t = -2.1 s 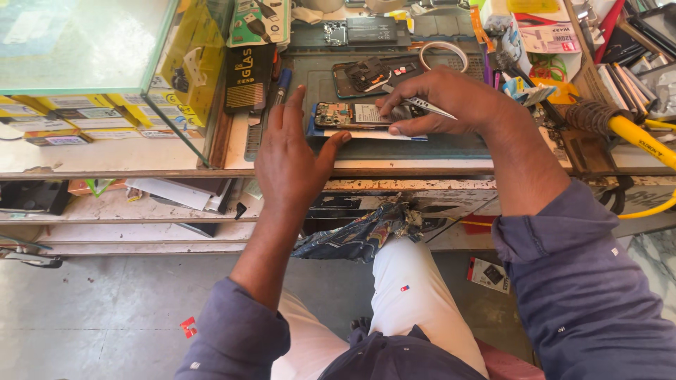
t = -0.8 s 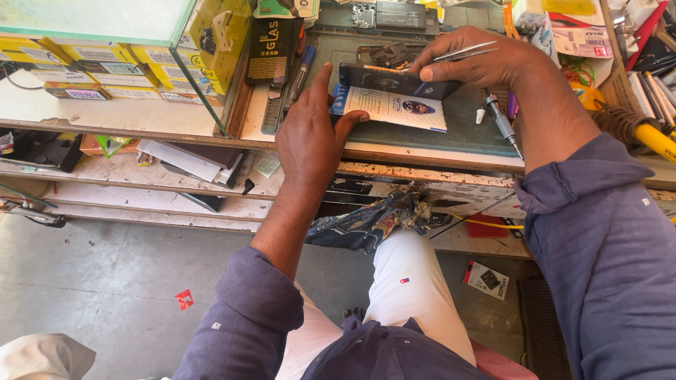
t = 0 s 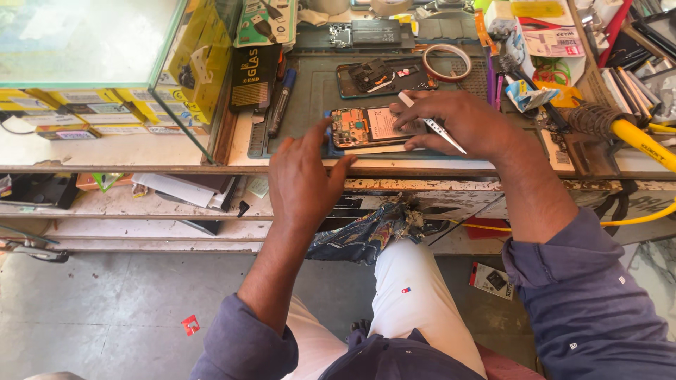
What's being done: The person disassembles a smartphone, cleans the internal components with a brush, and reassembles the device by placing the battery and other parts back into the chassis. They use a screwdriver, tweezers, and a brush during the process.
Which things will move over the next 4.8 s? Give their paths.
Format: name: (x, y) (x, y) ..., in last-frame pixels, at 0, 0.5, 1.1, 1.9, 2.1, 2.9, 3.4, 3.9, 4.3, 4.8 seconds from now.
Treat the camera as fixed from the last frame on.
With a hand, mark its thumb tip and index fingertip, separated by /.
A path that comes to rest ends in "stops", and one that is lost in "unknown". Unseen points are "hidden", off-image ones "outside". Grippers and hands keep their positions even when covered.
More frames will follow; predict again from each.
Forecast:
opened smartphone chassis with battery: (378, 126) (390, 121) (388, 118) stops
metal tweezers: (433, 123) (480, 150) (433, 172) (422, 172) stops
left hand: (350, 158)/(326, 118) (363, 116)/(346, 105) (355, 115)/(351, 83) (355, 85)/(359, 75) (351, 94)/(357, 78) (352, 93)/(358, 78) (351, 126)/(347, 93) (352, 114)/(357, 98) (352, 115)/(356, 97) (352, 123)/(356, 97)
right hand: (408, 148)/(400, 123) (441, 128)/(430, 109) (407, 158)/(413, 148) (399, 152)/(404, 146) (400, 148)/(404, 141) (401, 152)/(409, 149) stops

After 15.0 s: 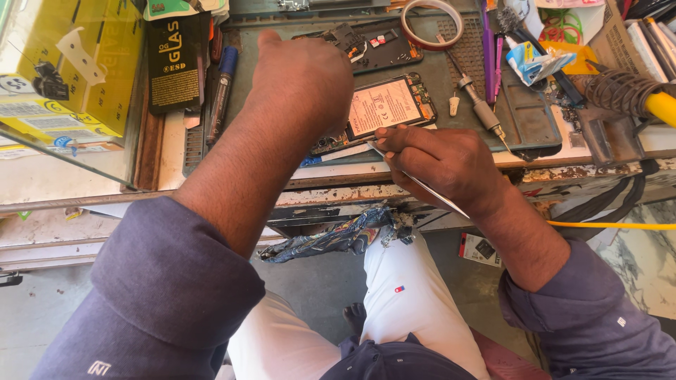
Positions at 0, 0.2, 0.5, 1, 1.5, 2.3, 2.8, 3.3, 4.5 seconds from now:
opened smartphone chassis with battery: (369, 113) (367, 114) (365, 115) (361, 118) (355, 104) (363, 73) (356, 105) (333, 117) (333, 117)
metal tweezers: (423, 185) (428, 185) (460, 159) (429, 111) (432, 99) (450, 42) (437, 109) hidden (443, 37)
blue and white booklet: (351, 149) (351, 149) (351, 149) (360, 153) (357, 137) (363, 108) (357, 134) (356, 152) (327, 145)
left hand: (320, 122)/(325, 97) (323, 129)/(325, 94) (321, 125)/(322, 102) (331, 178)/(302, 96) (322, 163)/(275, 81) (316, 129)/(263, 81) (322, 164)/(275, 92) (324, 176)/(276, 97) (240, 172)/(246, 187)
right hand: (388, 154)/(398, 160) (394, 159)/(404, 160) (417, 139)/(416, 122) (395, 153)/(386, 125) (390, 134)/(376, 108) (392, 66)/(381, 62) (390, 152)/(371, 114) (459, 64)/(475, 58) (450, 86)/(466, 88)

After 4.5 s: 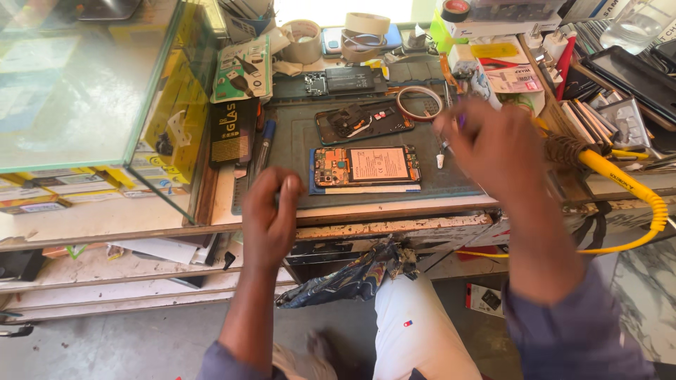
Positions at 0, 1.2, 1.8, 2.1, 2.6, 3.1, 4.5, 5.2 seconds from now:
black camera cover plate: (351, 120) (351, 120) (351, 120) (330, 114) (325, 115) (340, 64) (381, 87) (344, 109)
left hand: (297, 186)/(299, 199) (356, 226)/(354, 229) (336, 124)/(330, 122) (329, 114)/(319, 92) (321, 103)/(318, 98) (338, 68)/(336, 40) (288, 135)/(288, 124) (314, 109)/(312, 99)
right hand: (439, 130)/(451, 132) (399, 200)/(402, 192) (415, 134)/(422, 136) (405, 134)/(412, 137) (408, 138)/(416, 138) (387, 79)/(388, 41) (385, 63)/(380, 43) (356, 84)/(351, 68)

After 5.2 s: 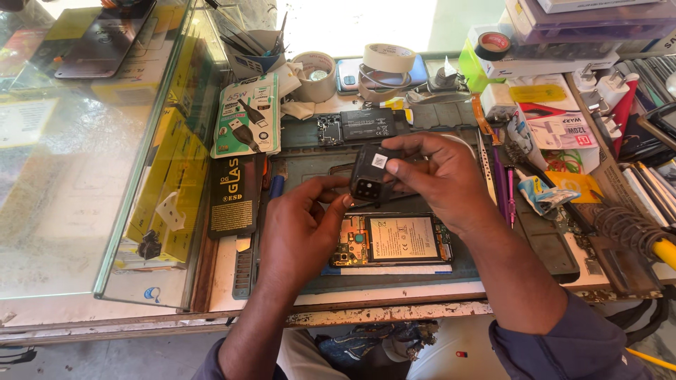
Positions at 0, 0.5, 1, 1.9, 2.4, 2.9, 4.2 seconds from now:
black camera cover plate: (373, 174) (316, 178) (323, 182) (321, 182) (312, 182) (285, 181) (329, 187)
left hand: (346, 199)/(343, 185) (301, 202)/(299, 197) (304, 209)/(301, 200) (304, 208)/(301, 199) (295, 211)/(291, 201) (271, 214)/(266, 203) (309, 221)/(307, 208)
right hand: (392, 167)/(386, 146) (393, 205)/(394, 198) (394, 196)/(395, 189) (384, 205)/(387, 196) (401, 200)/(396, 193) (403, 198)/(398, 187) (349, 229)/(329, 170)

